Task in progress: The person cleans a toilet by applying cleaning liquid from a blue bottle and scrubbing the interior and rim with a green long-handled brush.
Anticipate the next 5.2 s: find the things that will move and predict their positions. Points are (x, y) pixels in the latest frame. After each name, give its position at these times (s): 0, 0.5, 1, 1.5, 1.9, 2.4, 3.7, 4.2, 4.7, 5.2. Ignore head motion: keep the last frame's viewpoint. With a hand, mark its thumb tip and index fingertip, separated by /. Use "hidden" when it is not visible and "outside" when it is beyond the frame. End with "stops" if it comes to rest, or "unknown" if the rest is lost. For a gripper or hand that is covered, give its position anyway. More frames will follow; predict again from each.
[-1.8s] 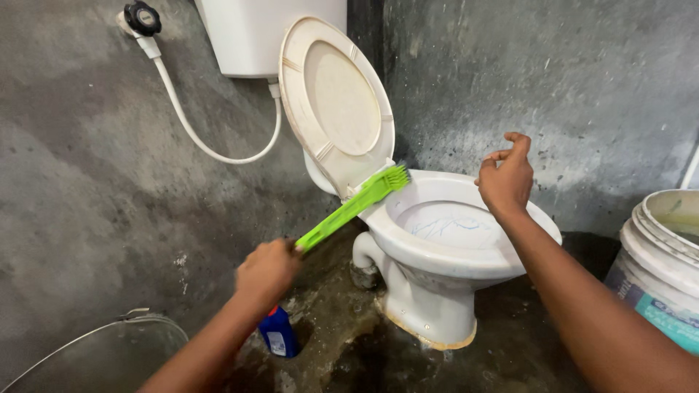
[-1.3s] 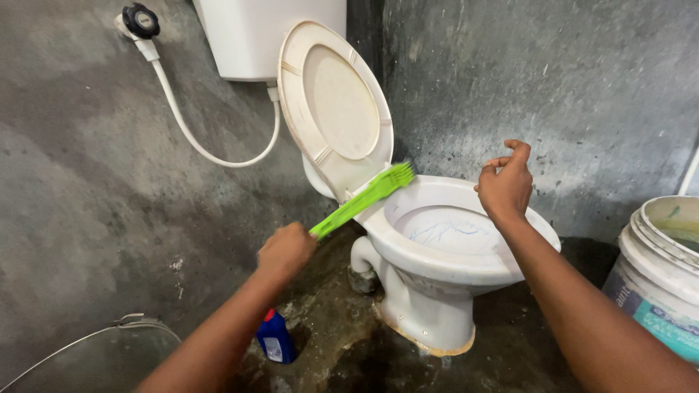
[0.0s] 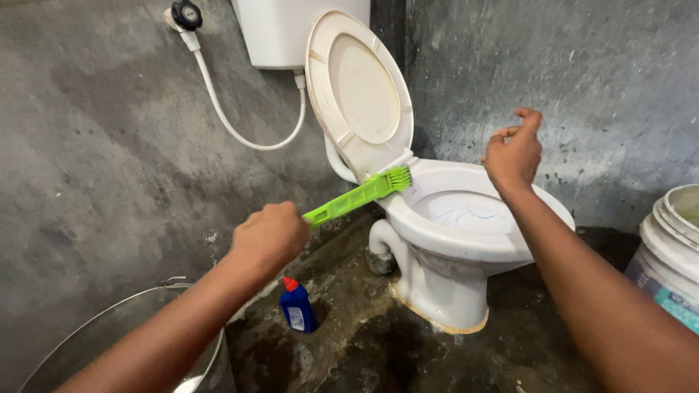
green long-handled toilet brush: (341, 204) (360, 196) (326, 201) (317, 199) (317, 214) (329, 198) (363, 178) (331, 176) (374, 179) (375, 169)
left hand: (304, 225)/(290, 227) (336, 207)/(333, 208) (289, 218)/(287, 222) (282, 209)/(273, 211) (302, 233)/(279, 239) (321, 219)/(293, 212) (338, 186)/(335, 189) (302, 181)/(290, 177) (353, 189)/(354, 194) (348, 185)/(343, 185)
right hand: (499, 136)/(518, 111) (418, 176)/(421, 150) (336, 213)/(337, 191) (331, 197)/(329, 191) (334, 208)/(332, 203) (344, 196)/(342, 189) (372, 181)/(370, 174) (332, 194)/(347, 172) (377, 188)/(382, 161) (361, 190)/(368, 181)

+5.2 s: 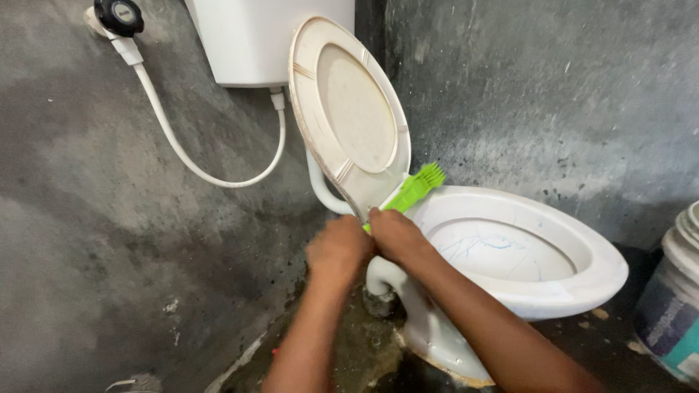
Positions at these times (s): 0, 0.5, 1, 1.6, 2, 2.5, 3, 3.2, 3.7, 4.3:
green long-handled toilet brush: (391, 210) (393, 207) (391, 206) (382, 214) (394, 202) (393, 212) (375, 213) (387, 220) (382, 205) (387, 211)
left hand: (365, 236)/(356, 235) (354, 257)/(326, 250) (373, 226)/(368, 231) (358, 234)/(351, 236) (341, 246)/(329, 234) (373, 241)/(372, 244) (340, 247)/(326, 252) (363, 249)/(360, 255) (342, 243)/(327, 247) (352, 260)/(330, 255)
right hand: (372, 234)/(378, 221) (351, 248)/(363, 235) (377, 233)/(381, 221) (368, 238)/(370, 226) (352, 246)/(353, 237) (383, 236)/(385, 224) (354, 241)/(357, 229) (374, 243)/(379, 226) (354, 244)/(352, 228) (348, 255)/(353, 234)

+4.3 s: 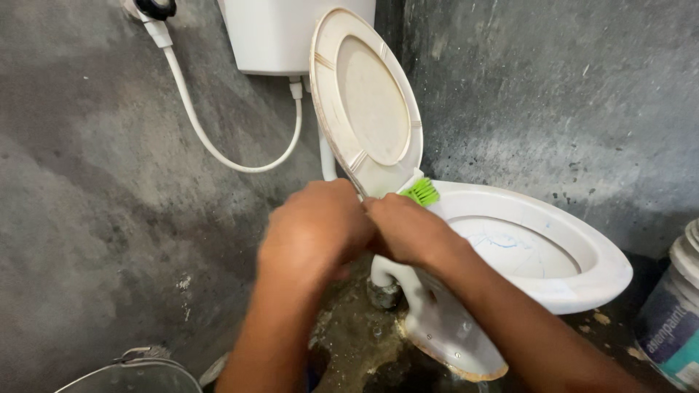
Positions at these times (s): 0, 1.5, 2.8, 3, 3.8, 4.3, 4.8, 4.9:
green long-handled toilet brush: (406, 196) (371, 207) (396, 220) (381, 214) (363, 214) (364, 216) (390, 224) (401, 226)
left hand: (373, 241)/(351, 236) (354, 222)/(345, 229) (375, 247)/(373, 261) (369, 234)/(364, 250) (333, 235)/(330, 236) (343, 228)/(335, 251) (382, 248)/(371, 262) (395, 261)/(387, 256)
right hand: (365, 239)/(370, 220) (371, 235)/(368, 206) (388, 238)/(389, 218) (377, 238)/(383, 211) (372, 219)/(369, 205) (372, 222)/(367, 210) (396, 211)/(405, 211) (396, 209)/(403, 214)

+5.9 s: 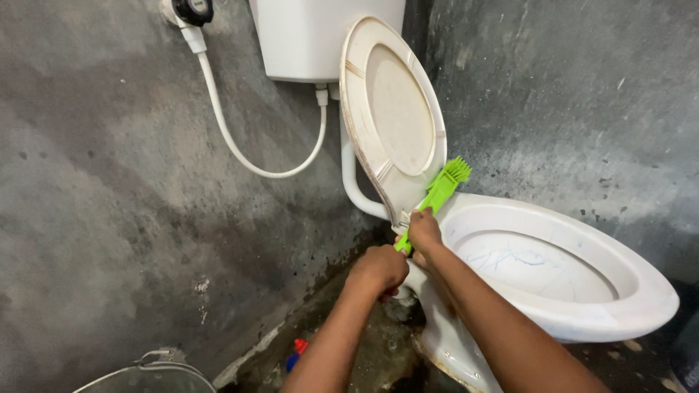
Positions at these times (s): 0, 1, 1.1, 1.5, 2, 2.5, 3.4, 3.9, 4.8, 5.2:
green long-handled toilet brush: (412, 230) (422, 241) (444, 243) (491, 273) (469, 267) (477, 243) (516, 292) (524, 302) (532, 310) (538, 311)
left hand: (400, 259)/(397, 274) (405, 266)/(397, 265) (435, 266)/(405, 297) (390, 162)/(397, 178) (382, 170)/(378, 172) (403, 178)/(392, 171) (398, 161)/(387, 155) (399, 158)/(388, 150) (403, 156)/(390, 147) (408, 160)/(395, 148)
right hand: (415, 210)/(412, 211) (427, 215)/(416, 217) (439, 220)/(429, 226) (481, 265)/(485, 253) (451, 244)/(451, 247) (461, 221)/(465, 225) (490, 287)/(501, 253) (497, 295)/(507, 259) (506, 306)/(514, 270) (511, 305)/(516, 267)

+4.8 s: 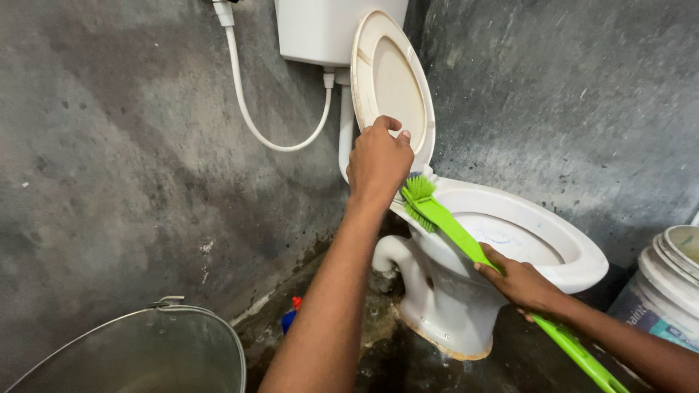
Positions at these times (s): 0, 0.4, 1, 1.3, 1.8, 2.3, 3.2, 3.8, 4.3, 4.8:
green long-handled toilet brush: (497, 273) (501, 275) (526, 190) (513, 145) (520, 143) (557, 202) (526, 275) (524, 293) (573, 319) (620, 343)
left hand: (405, 133)/(394, 126) (408, 137)/(397, 128) (400, 134)/(390, 126) (400, 138)/(392, 130) (408, 135)/(401, 128) (410, 128)/(402, 120) (431, 134)/(422, 124) (448, 135)/(439, 125) (457, 136)/(447, 125) (452, 132)/(441, 120)
right hand: (476, 268)/(484, 242) (480, 269)/(487, 241) (501, 202)/(480, 179) (495, 171)/(475, 149) (496, 171)/(478, 146) (534, 215)/(531, 192) (511, 261)/(509, 253) (504, 280)/(506, 258) (557, 313)/(560, 289) (605, 339)/(602, 312)

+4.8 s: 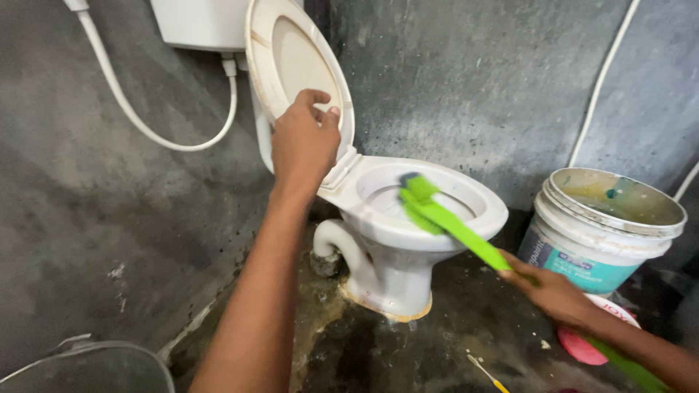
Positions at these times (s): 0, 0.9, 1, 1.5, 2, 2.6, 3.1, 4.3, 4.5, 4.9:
green long-handled toilet brush: (518, 277) (586, 268) (586, 267) (527, 209) (534, 171) (510, 152) (523, 156) (530, 141) (496, 140) (532, 156)
left hand: (334, 110)/(323, 98) (399, 145)/(389, 133) (398, 144)/(389, 133) (385, 148)/(376, 140) (377, 139)/(368, 130) (396, 132)/(387, 122) (414, 134)/(404, 122) (393, 149)/(383, 138) (390, 149)/(381, 138) (386, 143)/(376, 132)
right hand: (505, 277)/(503, 254) (564, 257)/(569, 244) (563, 255)/(571, 241) (503, 205)/(509, 187) (504, 182)/(498, 159) (488, 163)/(474, 152) (502, 166)/(488, 156) (510, 160)/(495, 151) (473, 157)/(453, 150) (515, 172)/(500, 163)

